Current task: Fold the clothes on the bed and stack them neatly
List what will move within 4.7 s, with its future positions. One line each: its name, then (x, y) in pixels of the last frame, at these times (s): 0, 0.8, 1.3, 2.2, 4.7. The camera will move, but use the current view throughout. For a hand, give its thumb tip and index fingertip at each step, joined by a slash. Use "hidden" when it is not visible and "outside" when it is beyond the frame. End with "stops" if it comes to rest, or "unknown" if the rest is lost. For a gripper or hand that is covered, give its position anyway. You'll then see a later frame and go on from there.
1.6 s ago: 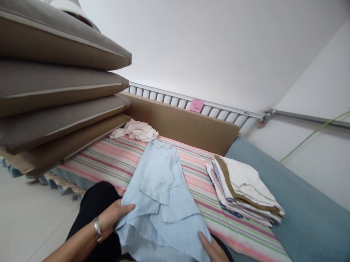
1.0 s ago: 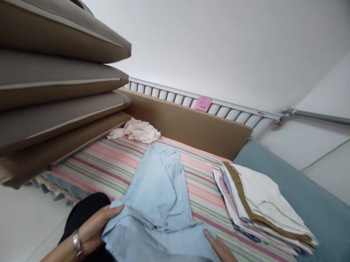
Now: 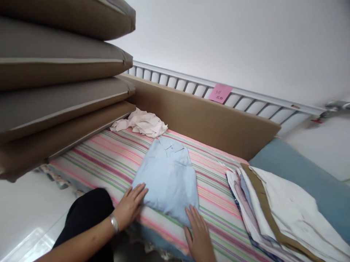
light blue collared shirt: (167, 180) (165, 194) (166, 197) (163, 188) (166, 202)
left hand: (136, 206)/(149, 191) (119, 226)/(133, 213) (143, 172)/(140, 169) (176, 195)/(177, 182) (142, 199)/(144, 192)
right hand: (187, 228)/(185, 210) (198, 255)/(188, 237) (201, 189)/(201, 188) (182, 186)/(184, 178) (167, 223)/(161, 221)

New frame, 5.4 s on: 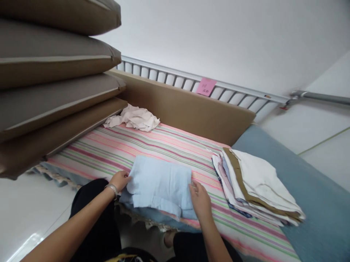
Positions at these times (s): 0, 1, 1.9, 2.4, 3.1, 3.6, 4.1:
light blue collared shirt: (161, 187) (159, 186) (161, 188) (160, 184) (160, 187) (159, 197) (160, 203)
left hand: (131, 177)/(129, 180) (150, 170)/(148, 161) (131, 170)/(130, 166) (132, 181)/(128, 181) (134, 190)/(133, 190) (141, 212)/(140, 213) (150, 220)/(151, 218)
right hand: (190, 185)/(190, 181) (171, 176)/(176, 168) (186, 184)/(191, 180) (187, 189)/(182, 191) (179, 207)/(171, 202) (173, 209)/(163, 203) (172, 192)/(179, 179)

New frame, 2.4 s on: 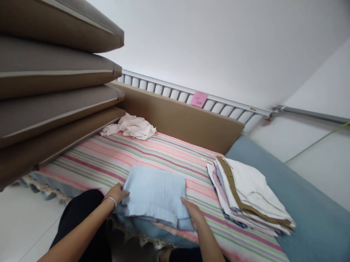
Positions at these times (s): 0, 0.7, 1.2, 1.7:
light blue collared shirt: (156, 194) (156, 198) (155, 207) (157, 213)
left hand: (128, 192)/(123, 191) (130, 201)/(128, 201) (137, 223)/(136, 225) (148, 229)/(148, 228)
right hand: (183, 198)/(178, 201) (176, 218)/(168, 213) (170, 220)/(160, 214) (169, 201)/(176, 187)

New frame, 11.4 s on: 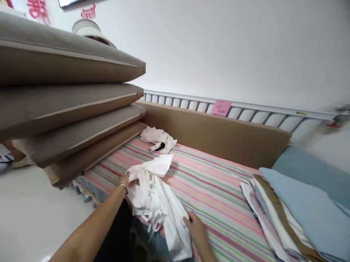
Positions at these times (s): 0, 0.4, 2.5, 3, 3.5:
left hand: (134, 172)/(134, 173) (112, 177)/(116, 178) unknown
right hand: (185, 217)/(184, 218) (195, 214)/(194, 215) unknown

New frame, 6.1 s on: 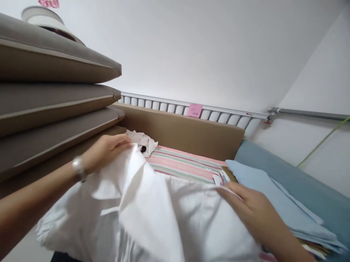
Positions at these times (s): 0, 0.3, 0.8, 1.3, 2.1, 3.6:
white tie-front blouse: (150, 218) (165, 197) (165, 210) (167, 214) (163, 219) (161, 211)
left hand: (135, 141)/(134, 143) (151, 144)/(150, 138) (126, 205)/(124, 209) (120, 207)/(118, 213) (114, 233)/(113, 230) (151, 231)/(153, 227)
right hand: (214, 179)/(224, 194) (196, 154)/(198, 149) (205, 217)/(204, 218) (207, 235)/(200, 230) outside (162, 248)/(164, 237)

